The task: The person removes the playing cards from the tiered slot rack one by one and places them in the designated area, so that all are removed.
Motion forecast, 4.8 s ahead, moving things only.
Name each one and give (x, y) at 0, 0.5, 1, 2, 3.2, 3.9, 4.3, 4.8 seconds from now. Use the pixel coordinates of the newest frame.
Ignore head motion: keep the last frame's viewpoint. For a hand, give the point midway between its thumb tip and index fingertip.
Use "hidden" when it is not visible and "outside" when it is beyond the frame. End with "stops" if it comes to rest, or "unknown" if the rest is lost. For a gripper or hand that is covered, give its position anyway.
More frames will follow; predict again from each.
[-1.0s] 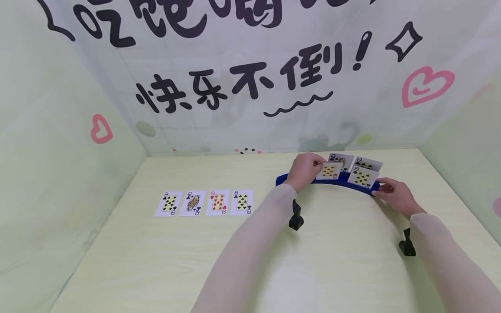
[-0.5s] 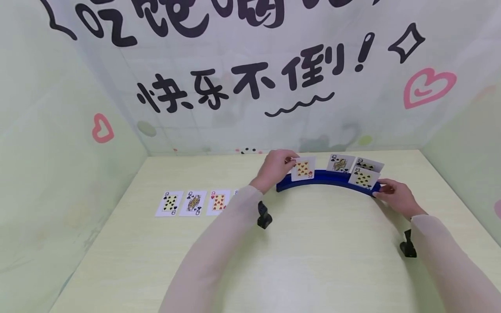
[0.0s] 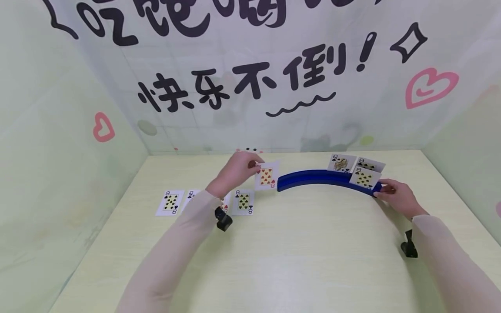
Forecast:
eight of hearts playing card: (266, 177) (236, 192) (198, 206) (155, 232) (158, 236) stops
left hand: (254, 166) (224, 181) (186, 193) (147, 216) (146, 224) (157, 212) (192, 198) (242, 187)

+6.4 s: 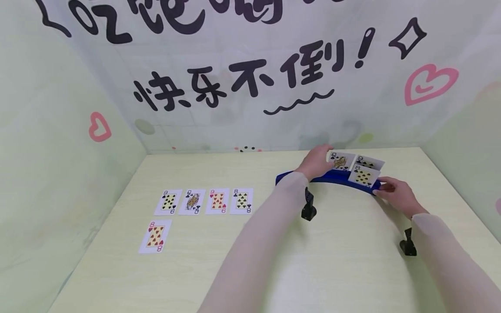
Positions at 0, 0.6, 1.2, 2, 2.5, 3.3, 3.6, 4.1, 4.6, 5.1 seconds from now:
queen of spades playing card: (340, 163) (341, 166) (334, 159) (282, 161) (249, 176) (202, 216) (191, 227) (182, 234) stops
left hand: (325, 156) (329, 162) (320, 154) (267, 153) (234, 167) (189, 202) (180, 211) (172, 219) stops

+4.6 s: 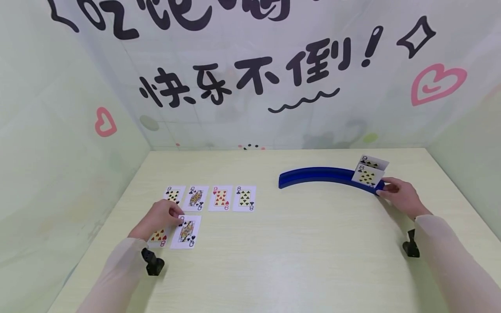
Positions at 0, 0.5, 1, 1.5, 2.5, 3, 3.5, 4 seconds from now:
left hand: (176, 218) (175, 218) (175, 218) (181, 212) (279, 184) (329, 173) (349, 167) (352, 168)

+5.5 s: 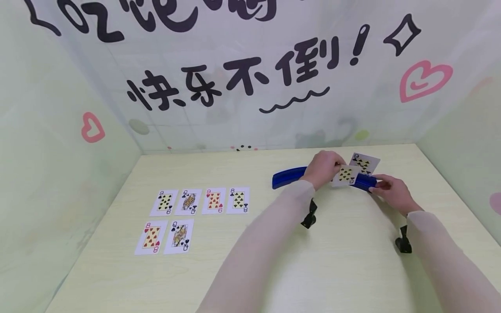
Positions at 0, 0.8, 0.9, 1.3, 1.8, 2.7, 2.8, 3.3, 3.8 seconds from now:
eight of spades playing card: (345, 176) (281, 184) (272, 189) (241, 202) (215, 218) (207, 232) stops
left hand: (334, 165) (268, 172) (259, 177) (229, 189) (203, 203) (196, 217) stops

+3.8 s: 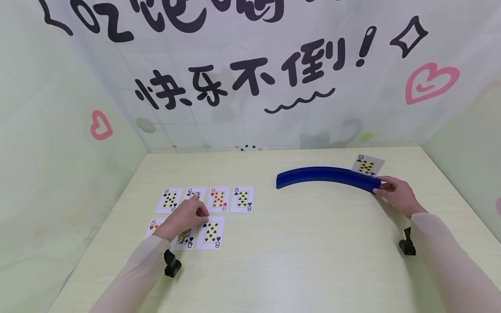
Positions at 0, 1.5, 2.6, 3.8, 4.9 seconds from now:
nine of clubs playing card: (366, 166) (366, 166) (367, 167) (368, 170) (338, 167)
left hand: (201, 218) (311, 179) (352, 160) (355, 165) (323, 156)

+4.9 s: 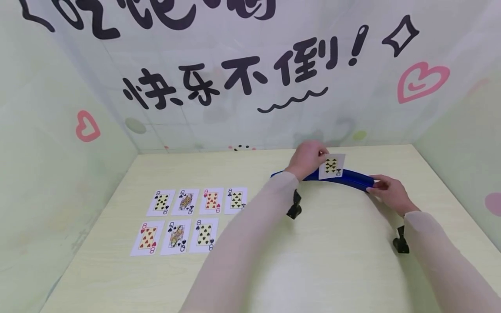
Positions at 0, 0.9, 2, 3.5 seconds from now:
nine of clubs playing card: (331, 166) (260, 196) (233, 231) (233, 234)
left hand: (317, 156) (248, 181) (222, 213) (220, 218)

